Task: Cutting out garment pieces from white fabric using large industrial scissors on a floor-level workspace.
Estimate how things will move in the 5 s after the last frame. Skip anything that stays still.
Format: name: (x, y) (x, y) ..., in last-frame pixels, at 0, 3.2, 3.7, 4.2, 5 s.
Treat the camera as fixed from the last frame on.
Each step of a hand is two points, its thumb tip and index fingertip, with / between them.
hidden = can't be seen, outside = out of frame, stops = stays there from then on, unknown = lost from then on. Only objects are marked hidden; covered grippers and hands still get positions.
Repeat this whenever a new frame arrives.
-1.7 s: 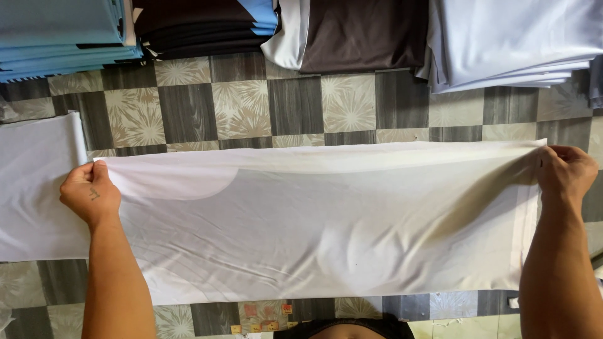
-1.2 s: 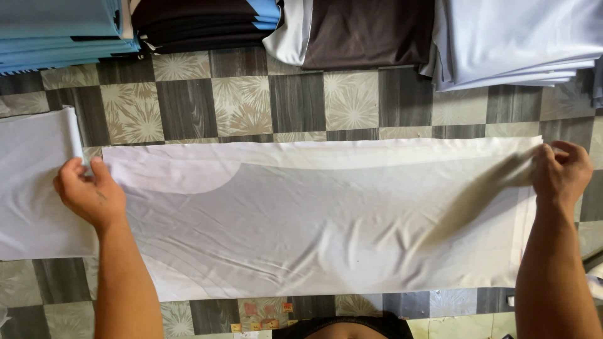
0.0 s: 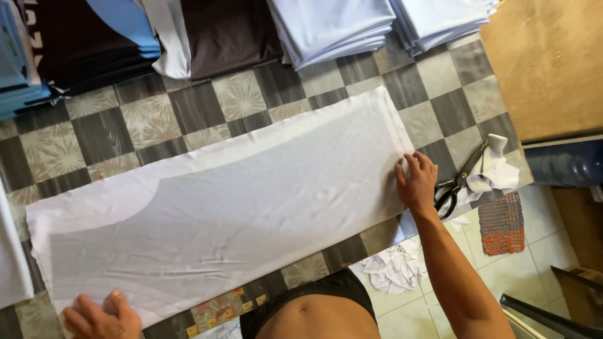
large black scissors: (459, 181) (464, 195) (449, 246) outside outside
crumpled white fabric scrap: (493, 168) (493, 168) (493, 201) hidden hidden
right hand: (397, 166)/(405, 154) (434, 210)/(457, 204) (436, 261)/(439, 261) outside outside

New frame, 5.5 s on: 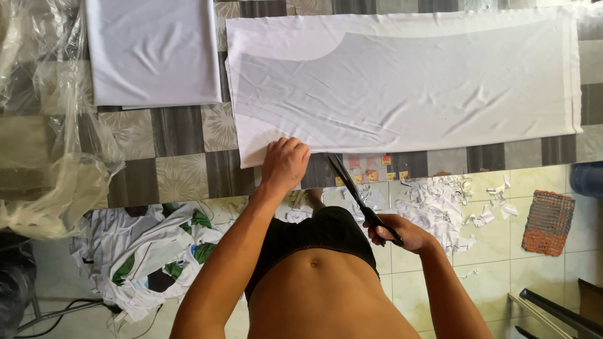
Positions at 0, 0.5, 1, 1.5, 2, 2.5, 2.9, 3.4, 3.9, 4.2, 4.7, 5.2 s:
large black scissors: (363, 205) (361, 207) (352, 196) (352, 189) (351, 185) (350, 183) (352, 183) (353, 182) (353, 181) (348, 176) (346, 173) (343, 169)
left hand: (310, 152)/(305, 154) (305, 164)/(306, 160) (309, 165)/(308, 161) stops
right hand: (372, 226)/(369, 235) (375, 226)/(368, 233) (356, 216)/(360, 221) (356, 210)/(365, 214) (357, 209)/(363, 212) (356, 207)/(362, 210) (358, 206)/(367, 209) (360, 206)/(370, 207) (361, 206)/(371, 207) (352, 200)/(363, 202) (352, 196)/(367, 199) (348, 191)/(365, 193)

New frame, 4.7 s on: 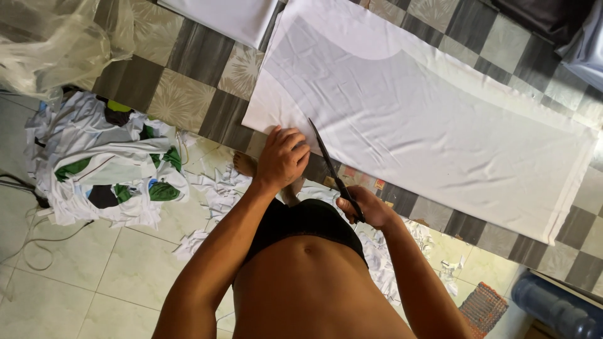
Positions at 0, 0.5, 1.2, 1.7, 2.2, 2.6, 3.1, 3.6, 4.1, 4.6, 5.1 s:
large black scissors: (337, 177) (337, 172) (330, 157) (326, 147) (323, 135) (321, 125) (316, 115) (310, 108) (298, 97) (307, 112) (296, 145)
curved white fabric offcut: hidden hidden hidden hidden hidden hidden (272, 113) (273, 111) (275, 113) (296, 177) (230, 138)
left hand: (309, 150)/(308, 149) (309, 151)/(309, 149) (309, 150)/(308, 149) (308, 149)/(308, 149) (309, 150)/(305, 150) (308, 149)/(306, 149) (309, 148)/(306, 149) (308, 151)/(307, 150) (308, 150)/(307, 148) (289, 154)/(286, 151) (240, 36)/(249, 18)
right hand: (332, 201)/(344, 211) (331, 195)/(345, 205) (326, 181)/(341, 190) (327, 174)/(342, 181) (327, 163)/(343, 168) (326, 153)/(341, 158) (324, 145)/(342, 146) (318, 134)/(335, 135) (304, 125)/(321, 126) (311, 135)/(329, 141) (286, 170)/(294, 180)

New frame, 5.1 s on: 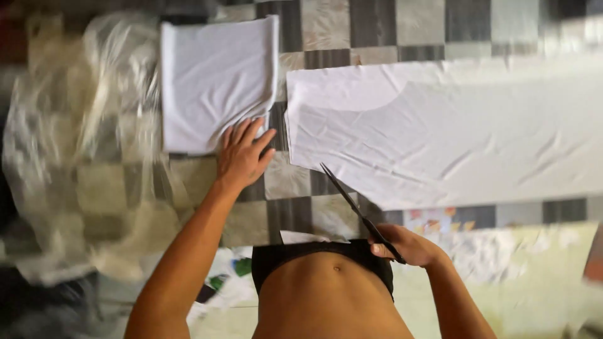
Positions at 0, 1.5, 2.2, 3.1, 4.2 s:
large black scissors: (362, 217) (294, 212) (292, 217) (292, 208) (292, 200)
left hand: (273, 149)/(274, 132) (295, 163)/(298, 152) (295, 162)/(296, 159) (294, 161)/(295, 160) (292, 152)/(292, 150)
right hand: (366, 247)/(375, 248) (279, 230)/(284, 246) (278, 233)/(283, 247) (277, 223)/(283, 237) (278, 214)/(283, 232)

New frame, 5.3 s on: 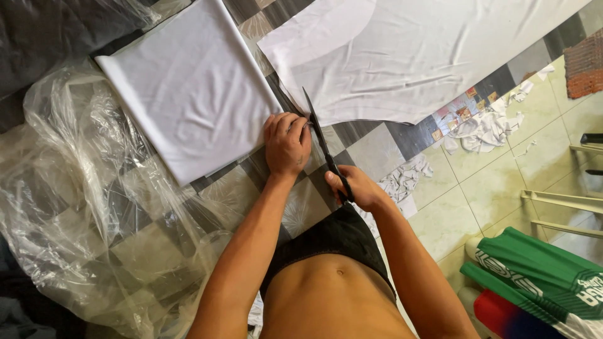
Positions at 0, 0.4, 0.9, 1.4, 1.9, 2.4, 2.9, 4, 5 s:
large black scissors: (327, 153) (325, 152) (326, 148) (319, 133) (312, 115) (313, 116) (315, 119) (312, 116) (319, 127)
left hand: (306, 122)/(306, 119) (305, 122)/(306, 119) (307, 122)/(307, 121) (306, 122)/(305, 119) (308, 123)/(304, 119) (282, 69)/(279, 70) (285, 59)/(273, 51) (283, 80)/(271, 56) (284, 83)/(272, 58)
right hand: (322, 173)/(332, 187) (321, 171)/(331, 186) (320, 168)/(334, 182) (312, 151)/(326, 168) (307, 134)/(321, 151) (312, 133)/(322, 150) (311, 133)/(322, 153) (307, 134)/(321, 150) (314, 146)/(328, 164)

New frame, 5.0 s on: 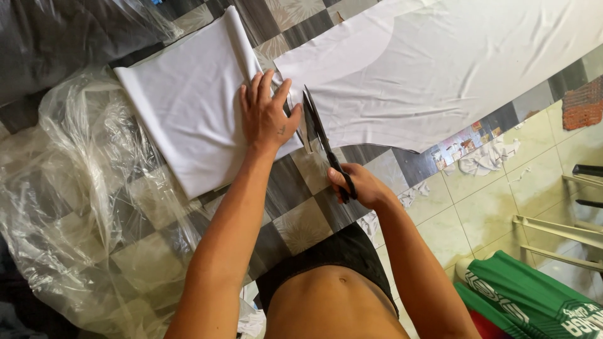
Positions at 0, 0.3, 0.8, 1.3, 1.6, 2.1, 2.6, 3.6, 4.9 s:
long white fabric panel with grey print: (450, 61) (450, 61) (450, 61) (450, 61) (450, 61) (450, 61) (450, 61) (451, 53) (508, 41)
large black scissors: (329, 152) (321, 140) (316, 131) (309, 114) (309, 108) (361, 151) (433, 197) outside outside
narrow white fabric offcut: hidden hidden hidden (287, 75) (285, 77) (332, 194) (339, 213) stops
left hand: (298, 105)/(289, 80) (298, 106)/(288, 80) (299, 107)/(288, 80) (300, 107)/(287, 81) (298, 109)/(286, 85) (335, 208)/(326, 197) (359, 165)/(343, 139) (437, 124)/(421, 100) (516, 93)/(499, 81)
right hand: (323, 170)/(334, 187) (311, 158)/(326, 175) (303, 146)/(320, 166) (299, 129)/(313, 149) (300, 123)/(316, 143) (357, 175)/(360, 186) (425, 213)/(420, 224) outside/(599, 145) outside

